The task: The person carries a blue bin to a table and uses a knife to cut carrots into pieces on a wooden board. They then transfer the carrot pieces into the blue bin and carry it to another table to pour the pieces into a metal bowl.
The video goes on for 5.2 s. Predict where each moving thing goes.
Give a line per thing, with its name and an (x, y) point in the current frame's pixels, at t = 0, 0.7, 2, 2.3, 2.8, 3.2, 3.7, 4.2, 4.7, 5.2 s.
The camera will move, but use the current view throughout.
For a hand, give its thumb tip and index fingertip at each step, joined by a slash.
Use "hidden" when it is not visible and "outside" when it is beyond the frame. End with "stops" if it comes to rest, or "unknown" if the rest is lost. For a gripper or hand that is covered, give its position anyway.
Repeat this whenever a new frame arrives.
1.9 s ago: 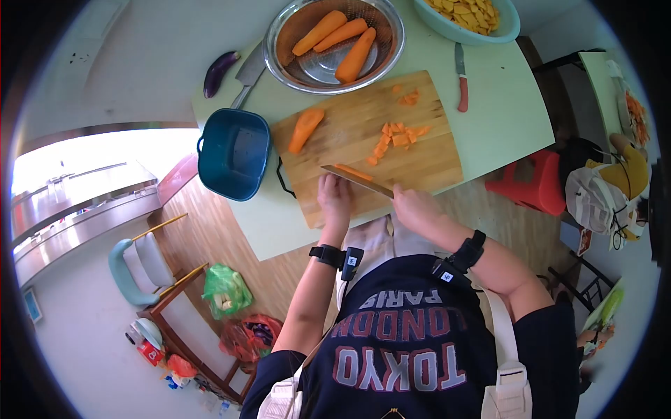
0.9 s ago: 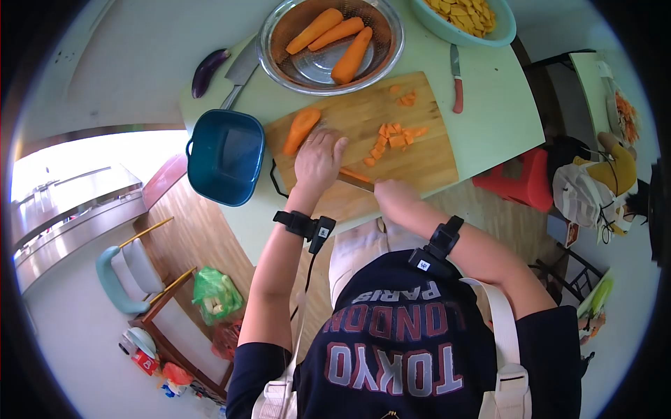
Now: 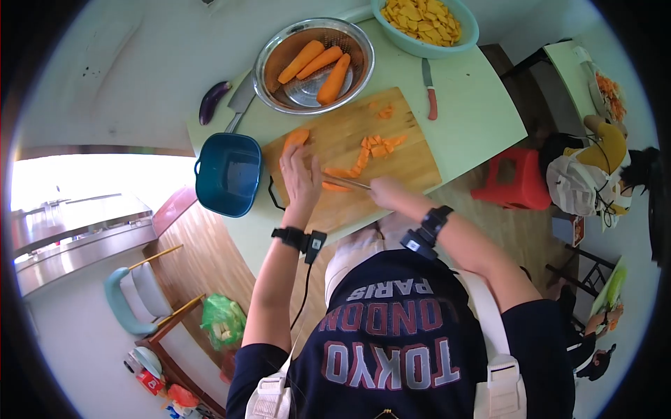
steel cleaver: (346, 182) (378, 183) (352, 159) (358, 179) (346, 172) (352, 179) (344, 178) (355, 160) (343, 185) (342, 169)
left hand: (320, 159)/(312, 151) (336, 180)/(333, 171) (344, 184)/(343, 181) (347, 181)/(346, 174) (346, 180)/(346, 175) (344, 184)/(343, 179) (344, 184)/(344, 179) (334, 189)/(333, 186) (339, 191)/(337, 187) (343, 189)/(339, 188)
right hand: (372, 192)/(378, 193) (404, 202)/(411, 204) (379, 181)/(382, 185) (389, 197)/(393, 197) (381, 193)/(381, 193) (385, 198)/(388, 198) (376, 196)/(378, 198) (375, 189)/(383, 192) (377, 202)/(378, 202) (367, 190)/(375, 191)

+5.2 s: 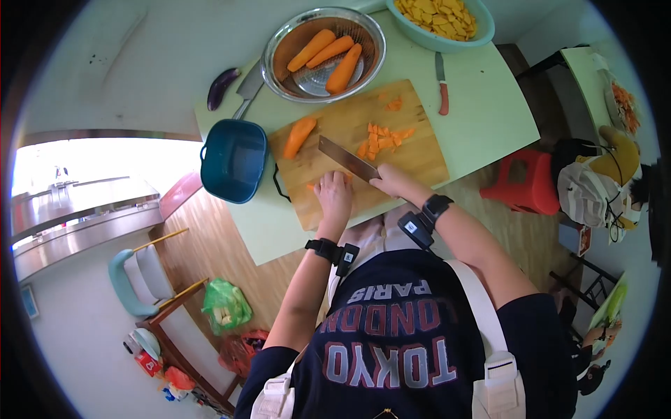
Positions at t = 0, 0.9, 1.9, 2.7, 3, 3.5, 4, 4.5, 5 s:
steel cleaver: (348, 160) (402, 151) (246, 149) (413, 142) (390, 140) (274, 160) (380, 159) (371, 172) (360, 168)
long carrot slice: (311, 188) (311, 188) (311, 188) (311, 188) (311, 188) (311, 188) (327, 180) (348, 161) (350, 160)
diced carrot pieces: (383, 140) (387, 135) (236, 157) stops
left hand: (348, 181)/(344, 179) (388, 141)/(370, 120) (224, 158)/(226, 157) (358, 140)/(351, 125) (371, 128)/(363, 112) (240, 157)/(233, 152) (329, 180)/(320, 175) (346, 167)/(343, 164) (344, 166)/(341, 165)
right hand: (372, 183)/(381, 185) (412, 169)/(415, 180) (267, 161)/(276, 164) (425, 164)/(426, 170) (398, 160)/(400, 167) (304, 174)/(314, 179) (398, 181)/(404, 187) (398, 191)/(403, 188) (399, 185)/(401, 184)

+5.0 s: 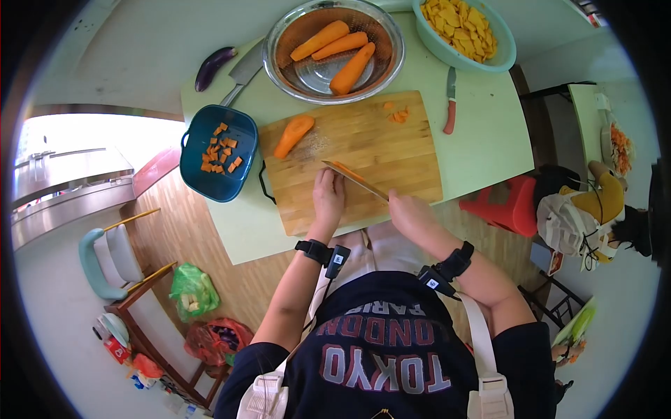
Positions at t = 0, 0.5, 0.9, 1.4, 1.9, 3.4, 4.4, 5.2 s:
steel cleaver: (358, 181) (360, 182) (359, 177) (360, 180) (362, 179) (412, 165) (374, 139) (372, 152)
left hand: (340, 176)/(337, 174) (354, 139)/(346, 124) (354, 134)/(348, 116) (354, 132)/(347, 112) (359, 131)/(352, 109) (368, 166)/(365, 156) (373, 165)/(372, 163) (372, 164)/(374, 158)
right hand: (396, 204)/(397, 203) (390, 207)/(391, 209) (390, 206)/(390, 209) (390, 202)/(390, 202) (392, 201)/(391, 199) (426, 199)/(431, 203) (394, 167)/(401, 173) (399, 185)/(400, 186)

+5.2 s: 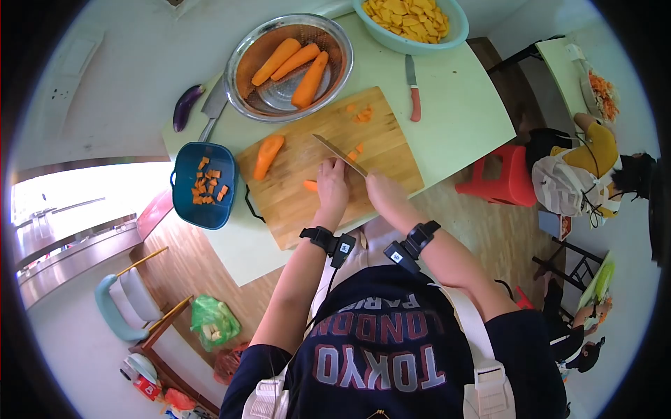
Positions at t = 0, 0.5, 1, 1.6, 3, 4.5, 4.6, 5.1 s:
steel cleaver: (341, 156) (348, 154) (338, 161) (346, 146) (398, 165) (344, 178) (342, 184) (343, 186)
long carrot slice: (310, 185) (310, 185) (310, 185) (310, 185) (310, 185) (307, 192) (308, 191) (307, 202)
left hand: (344, 168)/(345, 162) (343, 172)/(341, 168) (343, 171)/(341, 166) (326, 172)/(324, 171) (352, 170)/(345, 149) (307, 192)/(303, 189) (310, 192)/(305, 187) (307, 203)/(306, 196)
right hand: (373, 182)/(374, 182) (370, 180)/(377, 181) (369, 187)/(370, 189) (366, 172)/(373, 174) (405, 188)/(413, 198) (371, 198)/(379, 198) (371, 203)/(379, 204) (370, 206)/(378, 205)

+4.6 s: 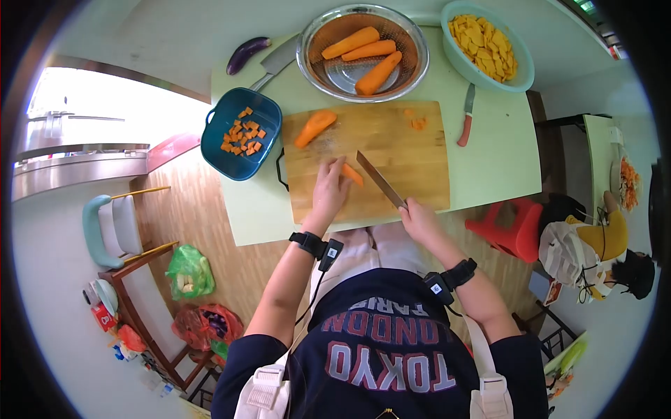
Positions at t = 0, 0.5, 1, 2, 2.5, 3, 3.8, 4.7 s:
long carrot slice: (352, 174) (349, 184) (349, 169) (352, 174) (356, 175) (356, 169) (365, 175) (365, 180)

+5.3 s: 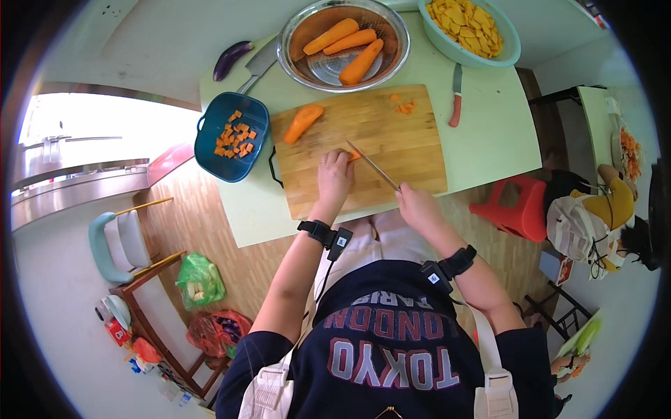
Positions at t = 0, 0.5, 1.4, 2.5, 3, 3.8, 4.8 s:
steel cleaver: (374, 167) (380, 161) (384, 162) (372, 162) (369, 163) (361, 156) (360, 155)
left hand: (350, 162)/(348, 155) (345, 156)/(343, 154) (357, 163)/(354, 154) (350, 155)/(349, 152) (348, 154)/(347, 152) (348, 155)/(348, 152) (370, 122)/(364, 106)
right hand: (399, 193)/(406, 195) (403, 190)/(410, 191) (406, 191)/(414, 193) (394, 183)/(402, 185) (397, 190)/(399, 186) (394, 184)/(396, 182) (381, 175)/(385, 173)

